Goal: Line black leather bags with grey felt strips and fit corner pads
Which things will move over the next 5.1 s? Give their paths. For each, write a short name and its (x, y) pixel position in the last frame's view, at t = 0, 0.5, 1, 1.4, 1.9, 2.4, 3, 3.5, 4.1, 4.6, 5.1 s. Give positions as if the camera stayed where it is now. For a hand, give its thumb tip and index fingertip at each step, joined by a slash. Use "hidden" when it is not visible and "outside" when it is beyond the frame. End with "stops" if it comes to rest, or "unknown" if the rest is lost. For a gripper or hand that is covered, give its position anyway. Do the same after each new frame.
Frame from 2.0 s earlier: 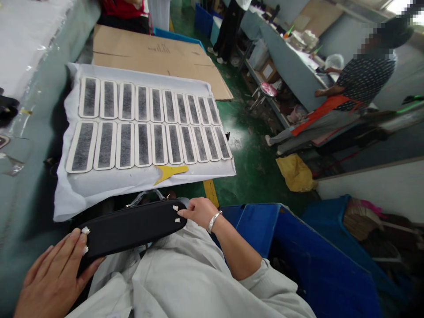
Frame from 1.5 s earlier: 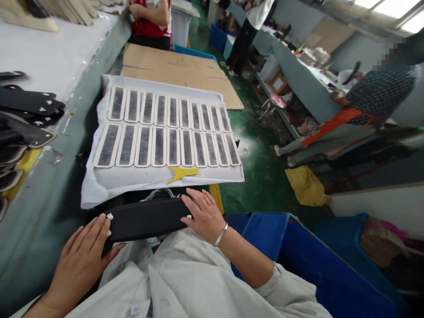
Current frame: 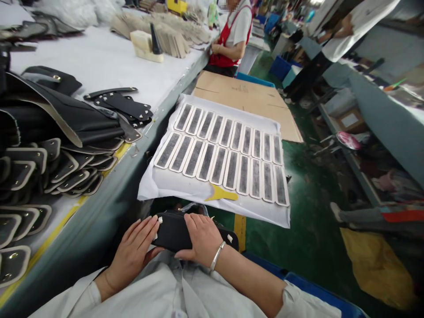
black leather bag: (185, 234) (184, 233) (185, 235) (181, 236) (190, 240) (194, 240) (184, 240) (192, 235) (190, 237) stops
left hand: (159, 244)/(161, 224) (160, 244)/(161, 222) (159, 245)/(159, 222) (159, 245)/(156, 224) (159, 249)/(159, 225) (154, 225)/(157, 213) (145, 230)/(154, 215) (145, 228)/(151, 217) (148, 223)/(156, 215) (140, 233)/(151, 216) (144, 232)/(151, 216)
right hand: (174, 258)/(184, 216) (184, 251)/(188, 220) (188, 259)/(200, 219) (159, 245)/(179, 215) (195, 227)/(200, 225) (230, 241)/(229, 229) (200, 239)/(202, 216) (156, 237)/(148, 228) (159, 237)/(149, 227) (154, 239)/(146, 227) (153, 240)/(146, 227)

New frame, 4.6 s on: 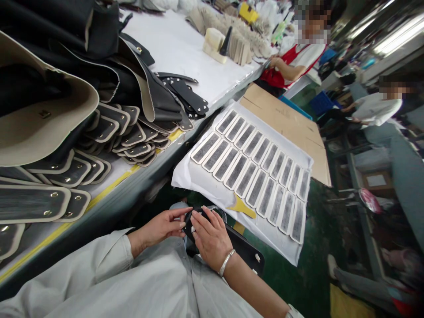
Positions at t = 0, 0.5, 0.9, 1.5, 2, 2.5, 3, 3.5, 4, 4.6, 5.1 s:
black leather bag: (231, 242) (231, 243) (231, 242) (231, 241) (228, 241) (230, 241) (217, 247) (215, 242) (216, 245) (224, 244) (214, 240)
left hand: (186, 222)/(192, 209) (188, 222)/(193, 209) (187, 226)/(193, 213) (187, 229)/(193, 211) (187, 230)/(192, 210) (190, 229)/(193, 212) (187, 217)/(191, 212) (193, 217)/(192, 211) (193, 219)/(192, 214) (197, 227)/(193, 216) unknown
right hand: (196, 232)/(190, 218) (195, 233)/(190, 218) (195, 234)/(190, 218) (195, 237)/(187, 224) (193, 238)/(185, 223) (195, 223)/(188, 217) (191, 221)/(190, 221) (196, 219)/(197, 208) (192, 218)/(193, 210) (242, 243)/(236, 231) (218, 229)/(218, 219)

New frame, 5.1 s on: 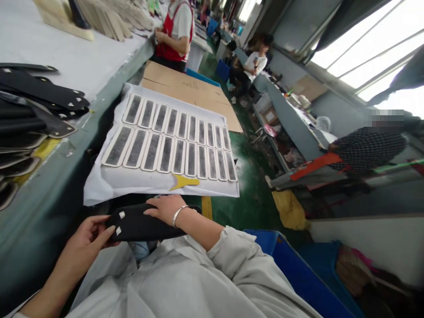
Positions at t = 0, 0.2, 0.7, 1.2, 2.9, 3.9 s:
black leather bag: (149, 223) (156, 223) (155, 223) (157, 222) (163, 222) (166, 225)
right hand: (144, 212)/(149, 204) (191, 213)/(189, 203) (201, 211)/(196, 205) (178, 225)/(179, 201) (198, 209)/(192, 212) (206, 210)/(201, 212)

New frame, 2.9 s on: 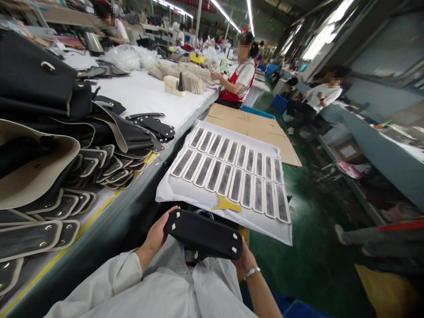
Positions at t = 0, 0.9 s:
left hand: (168, 212)/(177, 207) (176, 239)/(189, 207)
right hand: (237, 237)/(230, 238) (247, 239)/(241, 240)

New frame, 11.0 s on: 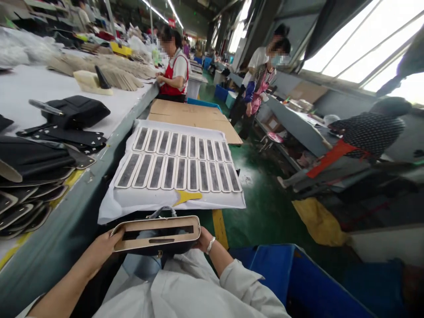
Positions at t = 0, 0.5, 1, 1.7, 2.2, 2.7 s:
left hand: (125, 230)/(125, 231) (121, 229)/(119, 241) unknown
right hand: (192, 220)/(187, 225) (193, 217)/(186, 225) (194, 229)/(192, 228) (196, 231)/(188, 229) (188, 236)/(188, 230) (190, 224)/(191, 211)

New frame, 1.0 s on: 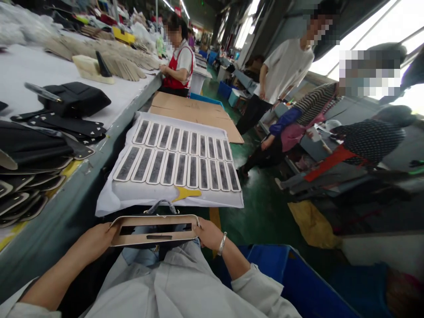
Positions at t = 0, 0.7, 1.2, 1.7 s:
right hand: (194, 226)/(192, 225) (197, 229)/(188, 226) (189, 233)/(188, 227) (191, 222)/(193, 209)

